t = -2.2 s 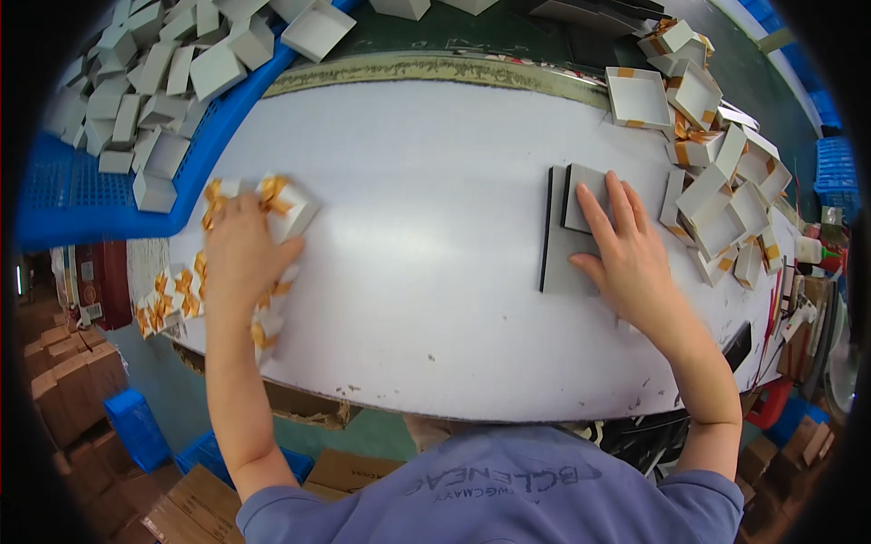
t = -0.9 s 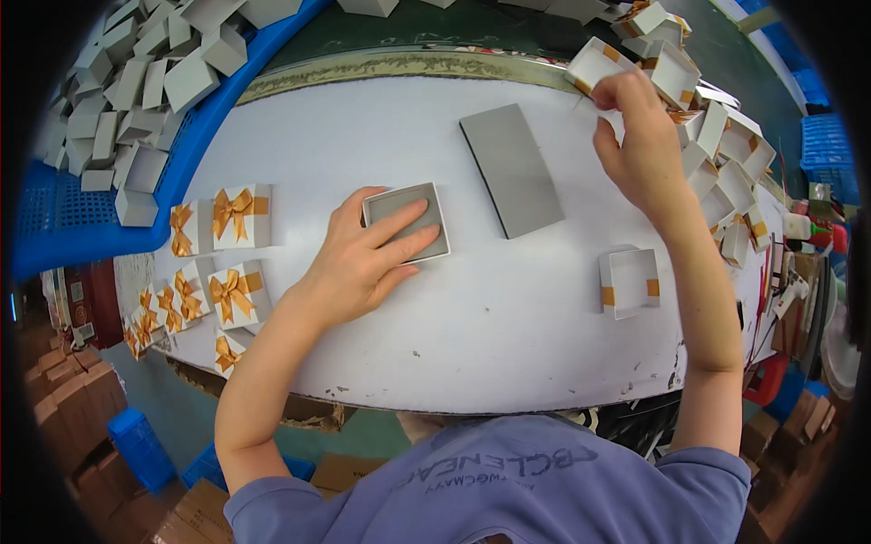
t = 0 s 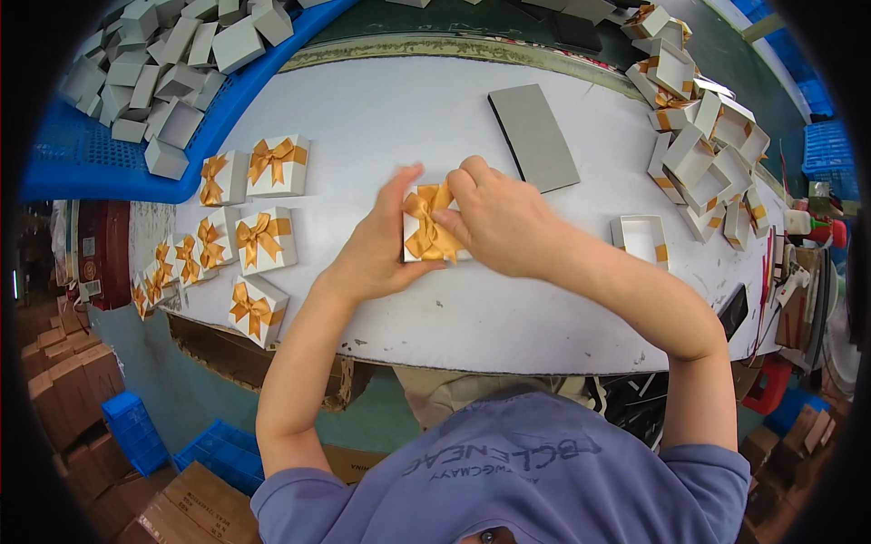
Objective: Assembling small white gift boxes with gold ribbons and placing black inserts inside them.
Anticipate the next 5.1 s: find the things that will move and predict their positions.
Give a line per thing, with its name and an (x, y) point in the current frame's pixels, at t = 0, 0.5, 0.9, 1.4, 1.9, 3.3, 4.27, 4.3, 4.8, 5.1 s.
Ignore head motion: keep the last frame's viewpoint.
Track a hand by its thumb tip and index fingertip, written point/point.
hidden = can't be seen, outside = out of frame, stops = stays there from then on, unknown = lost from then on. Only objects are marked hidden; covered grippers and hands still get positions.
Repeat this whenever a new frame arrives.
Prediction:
white box lid with gold bow: (433, 222) (366, 214) (343, 209) (307, 202) stops
white box base: hidden outside outside (378, 51) (489, 262) hidden hidden hidden hidden hidden
grey and black foam insert: (544, 163) (543, 145) (543, 132) (532, 156) (487, 253) hidden hidden hidden hidden hidden
white box base: hidden hidden hidden (322, 32) (326, 40) (326, 40) (485, 254) (484, 254) hidden hidden
grey and black foam insert: (521, 112) (518, 106) (596, 137) (588, 146) (584, 169) (560, 186) (480, 255) (479, 255) hidden hidden
white box lid with gold bow: hidden hidden hidden hidden hidden (693, 161) (695, 159) (692, 157) (536, 243) (499, 202)
left hand: (443, 273)/(393, 165) (354, 263)/(340, 180) outside (344, 86)/(344, 78) (487, 295)/(457, 208) (363, 144)/(345, 84) (466, 293)/(496, 260) (462, 294)/(491, 263) (508, 277)/(516, 182) (463, 259)/(469, 174)
right hand: (445, 218)/(457, 199) (484, 152)/(512, 116) (569, 165)/(554, 131) (548, 182)/(533, 165) (512, 284)/(490, 275) (561, 231)/(565, 180) (657, 180)/(668, 157) (662, 172)/(673, 152) (524, 224)/(524, 197) (521, 172)/(517, 155)

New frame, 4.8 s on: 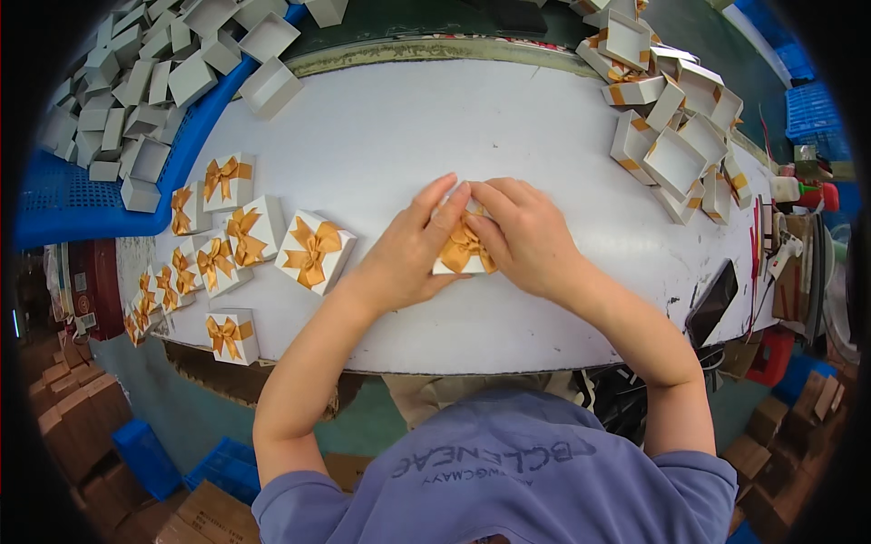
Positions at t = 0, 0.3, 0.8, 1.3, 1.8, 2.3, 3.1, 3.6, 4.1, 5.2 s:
white box lid with gold bow: (464, 245) (418, 208) (291, 174) stops
white box base: (271, 88) (271, 88) (264, 83) (473, 182) (471, 187) hidden hidden hidden hidden hidden
grey and black foam insert: (517, 16) (517, 16) (510, 20) (468, 201) (463, 211) hidden hidden hidden hidden hidden
white box lid with gold bow: (674, 163) (674, 163) (674, 163) (674, 163) (494, 147) (458, 205) (264, 156) (264, 156) (264, 156) (220, 177)
white box base: (269, 38) (269, 38) (269, 38) (269, 38) (269, 38) (269, 38) (277, 42) (407, 184) (418, 197) hidden
grey and black foam insert: hidden hidden hidden hidden hidden hidden (481, 102) (463, 165) (412, 211) hidden
white box lid with gold bow: (634, 146) (634, 146) (634, 146) (634, 146) (634, 146) (634, 146) (634, 146) (634, 146) (626, 149) (278, 156)
grey and black foam insert: hidden hidden hidden hidden hidden hidden (536, 55) (528, 91) (528, 91) (522, 113)
left hand: (464, 277)/(456, 181) (418, 263)/(409, 179) (273, 132)/(245, 96) (470, 258)/(454, 164) (455, 250)/(438, 164) (445, 244)/(453, 162) (286, 62)/(260, 56) (409, 230)/(385, 152) (425, 262)/(443, 215) (302, 181)/(259, 146)
right hand: (470, 222)/(470, 194) (468, 168)/(464, 151) (526, 34)/(529, 11) (493, 241)/(481, 222) (514, 127)/(513, 124) (467, 179)/(463, 153) (505, 128)/(489, 99) (504, 159)/(477, 152) (599, 183)/(603, 158) (521, 137)/(526, 91)

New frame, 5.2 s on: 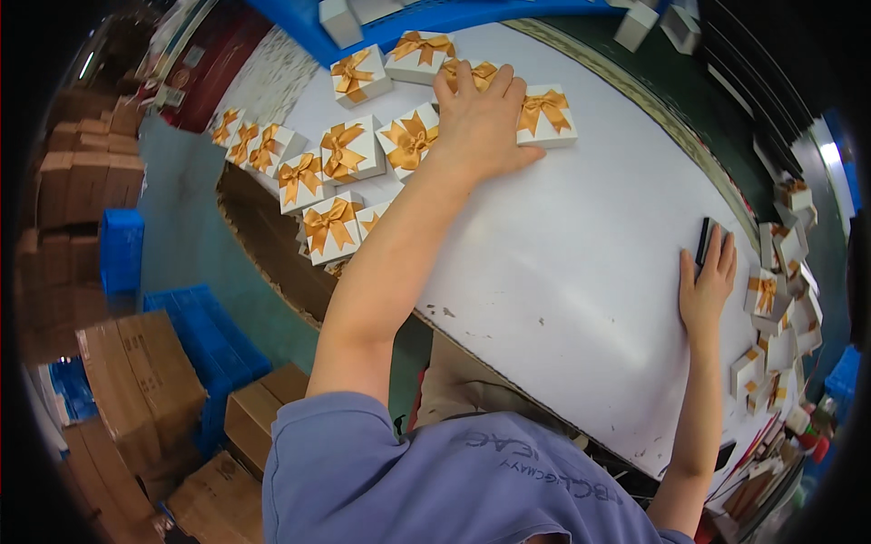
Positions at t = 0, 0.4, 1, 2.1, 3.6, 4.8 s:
white box lid with gold bow: (470, 79) (308, 153) hidden hidden hidden hidden
white box lid with gold bow: (544, 116) (365, 163) hidden hidden hidden hidden
white box base: hidden hidden hidden outside (595, 307) hidden
grey and black foam insert: (709, 242) (703, 241) (707, 250) (702, 241) (625, 325) hidden
left hand: (529, 147)/(517, 86) (369, 195)/(337, 140) (361, 127)/(367, 90) outside (566, 329)/(603, 334) (569, 343)/(630, 301)
right hand: (689, 253)/(717, 226) (687, 248)/(712, 224) (685, 263)/(710, 233) (665, 263)/(690, 232) (792, 374)/(802, 390) (626, 312)/(637, 291)

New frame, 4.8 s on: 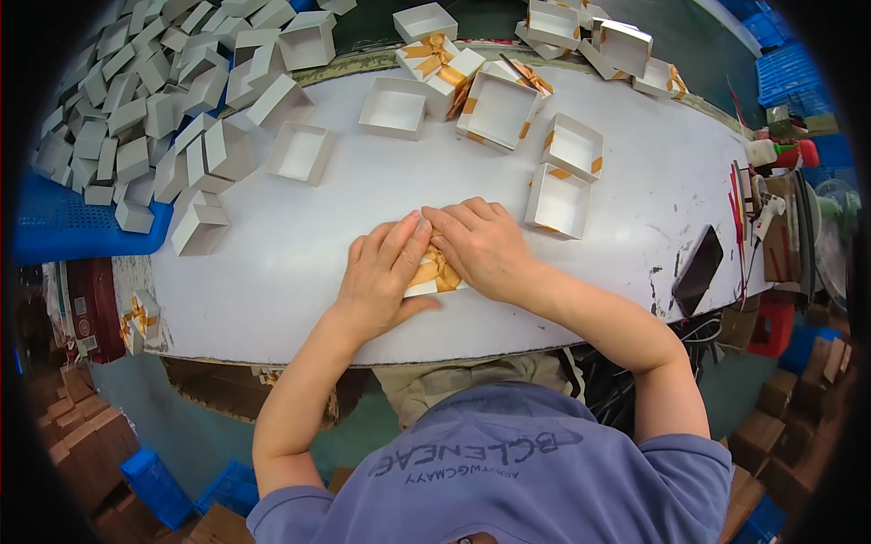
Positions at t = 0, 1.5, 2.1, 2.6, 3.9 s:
white box lid with gold bow: (433, 265) hidden hidden hidden (203, 307)
stack of black foam sheets: outside outside outside outside (424, 26)
white box base: (301, 152) (301, 152) (301, 152) (301, 152) (345, 248)
grey and black foam insert: hidden hidden hidden (387, 58) (347, 101)
left hand: (431, 297)/(429, 226) (347, 8)/outside outside (342, 11)/(320, 17) (379, 283)/(317, 211)
right hand: (439, 236)/(430, 212) (488, 27)/(480, 18) outside outside (368, 111)/(354, 84)

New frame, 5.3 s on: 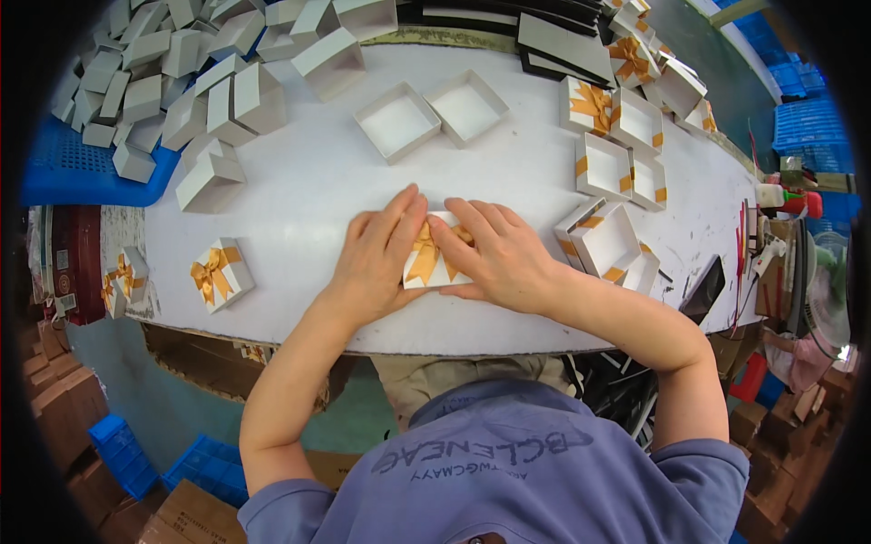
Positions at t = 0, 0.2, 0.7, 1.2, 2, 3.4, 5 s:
white box lid with gold bow: (438, 252) (434, 243) (429, 238) (262, 261) stops
white box base: (397, 122) (397, 122) (397, 122) (397, 122) (418, 223) hidden hidden
grey and black foam insert: hidden hidden (551, 38) (548, 32) (423, 222) hidden hidden
white box lid with gold bow: (603, 167) (603, 167) (603, 167) (603, 167) (595, 166) (464, 235) (447, 247)
left hand: (434, 287)/(424, 199) (434, 276)/(422, 193) (427, 275)/(416, 196) (387, 226)/(349, 149) (428, 268)/(449, 231) (464, 269)/(464, 175) (431, 292)/(412, 187)
right hand: (450, 289)/(437, 218) (444, 278)/(435, 208) (449, 280)/(432, 215) (543, 50)/(548, 42) (571, 185)/(572, 160) (499, 261)/(471, 191) (456, 294)/(458, 205)

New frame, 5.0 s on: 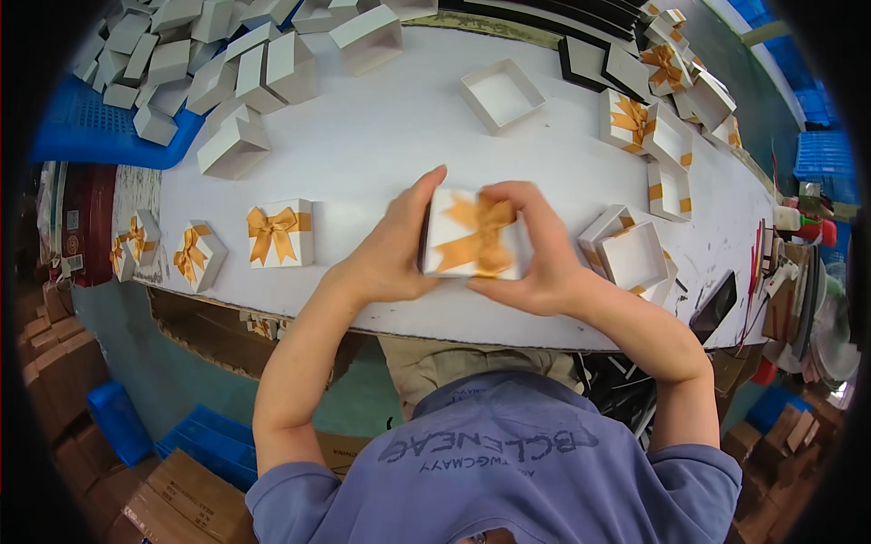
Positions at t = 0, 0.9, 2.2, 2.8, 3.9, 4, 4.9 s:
white box lid with gold bow: (472, 233) (454, 220) (485, 235) (257, 167) stops
white box base: (501, 95) (501, 95) (501, 95) (501, 95) (478, 207) hidden hidden
white box lid with gold bow: (634, 257) (634, 257) (634, 257) (634, 257) (494, 186) (491, 194) (286, 174)
white box base: hidden hidden hidden (371, 37) (371, 37) (371, 37) (410, 161)
grey and black foam insert: hidden hidden hidden hidden (504, 88) (504, 88) (499, 153)
grey and black foam insert: hidden hidden hidden hidden (559, 92) (559, 92) (556, 115)
left hand: (448, 278)/(438, 171) (454, 261)/(437, 167) (468, 276)/(455, 199) (442, 212)/(416, 121) (477, 229)/(479, 144) (471, 234)/(488, 154) (407, 203)/(387, 132)
right hand: (476, 281)/(487, 191) (470, 268)/(458, 179) (475, 271)/(478, 207) (622, 82)/(625, 70) (513, 237)/(490, 171) (511, 234)/(495, 189) (535, 176)/(502, 146)

